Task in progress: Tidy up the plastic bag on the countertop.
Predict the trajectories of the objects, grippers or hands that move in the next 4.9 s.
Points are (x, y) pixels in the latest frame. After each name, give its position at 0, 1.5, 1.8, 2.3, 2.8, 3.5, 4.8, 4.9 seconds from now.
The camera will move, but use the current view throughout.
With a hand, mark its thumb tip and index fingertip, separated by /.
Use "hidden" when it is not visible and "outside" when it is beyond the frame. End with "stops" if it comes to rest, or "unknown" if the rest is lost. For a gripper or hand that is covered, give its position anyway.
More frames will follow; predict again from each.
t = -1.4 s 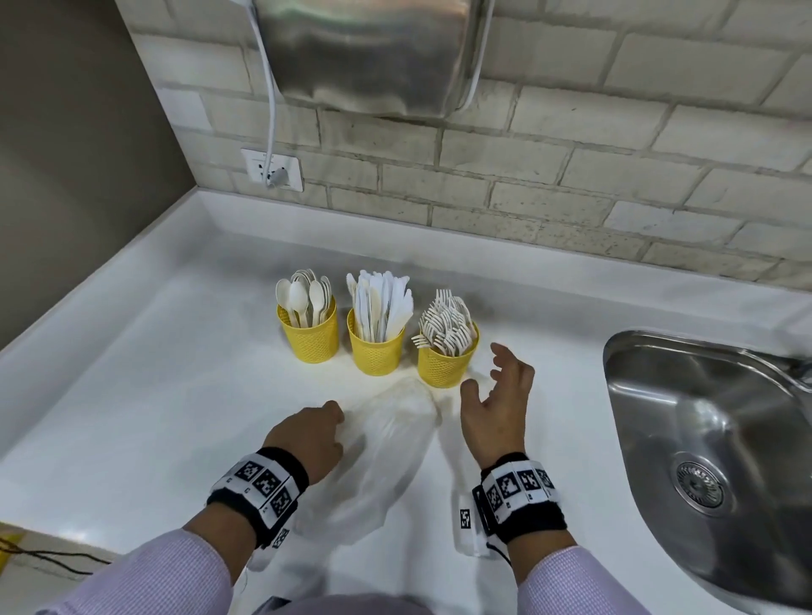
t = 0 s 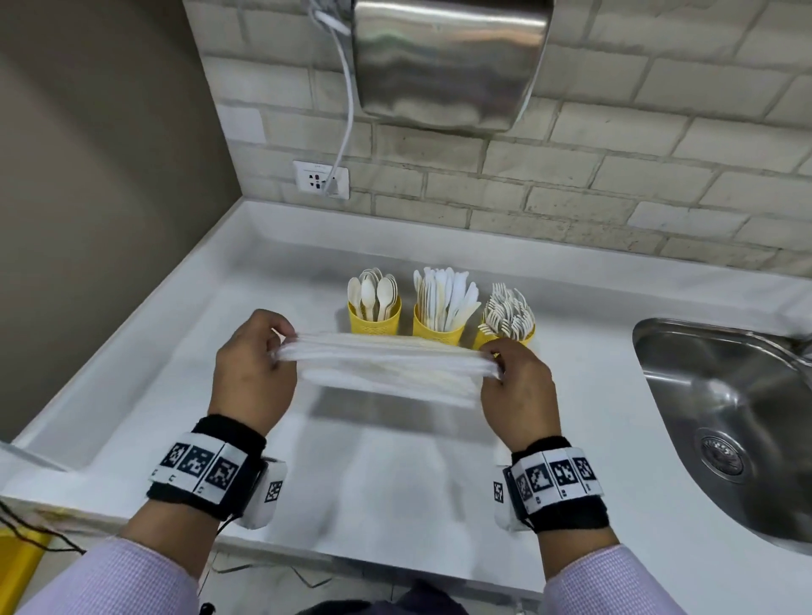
translucent white plastic bag: (391, 365) (400, 361) (394, 373) (384, 336) (379, 334) (411, 307) (398, 296) (401, 289)
left hand: (274, 361)/(291, 338) (307, 346)/(318, 362) (379, 366)/(389, 369) (355, 354)/(363, 379) (374, 318)/(384, 319) (391, 339)/(401, 349) (375, 307)/(383, 316) (378, 305)/(387, 319)
right hand: (494, 382)/(480, 356) (446, 396)/(476, 308) (387, 393)/(373, 335) (416, 315)/(409, 322) (369, 378)/(361, 374) (417, 286)/(418, 285) (413, 301)/(406, 318) (427, 269)/(420, 282)

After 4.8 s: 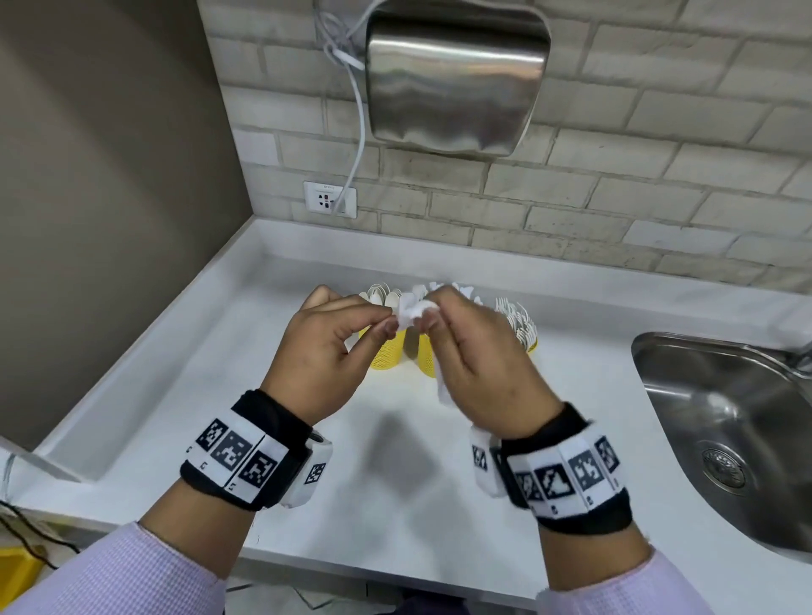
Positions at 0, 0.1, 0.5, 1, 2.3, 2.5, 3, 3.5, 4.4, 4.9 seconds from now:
translucent white plastic bag: (411, 308) (414, 301) (402, 291) (376, 296) (385, 306) (385, 323) hidden hidden hidden hidden
left hand: (391, 317)/(398, 327) (395, 316)/(402, 329) (388, 299)/(404, 306) (362, 284)/(374, 302) (363, 300)/(377, 312) (367, 316)/(383, 320) (373, 331)/(390, 344) (379, 327)/(392, 330) (387, 345)/(392, 338) (396, 354)/(387, 325)
right hand: (428, 311)/(421, 328) (440, 283)/(433, 295) (394, 300)/(393, 321) (380, 359)/(389, 387) (384, 340)/(385, 364) (388, 356)/(396, 376) (377, 316)/(387, 330) (391, 294)/(384, 328) (408, 307)/(394, 338) (418, 318)/(399, 341)

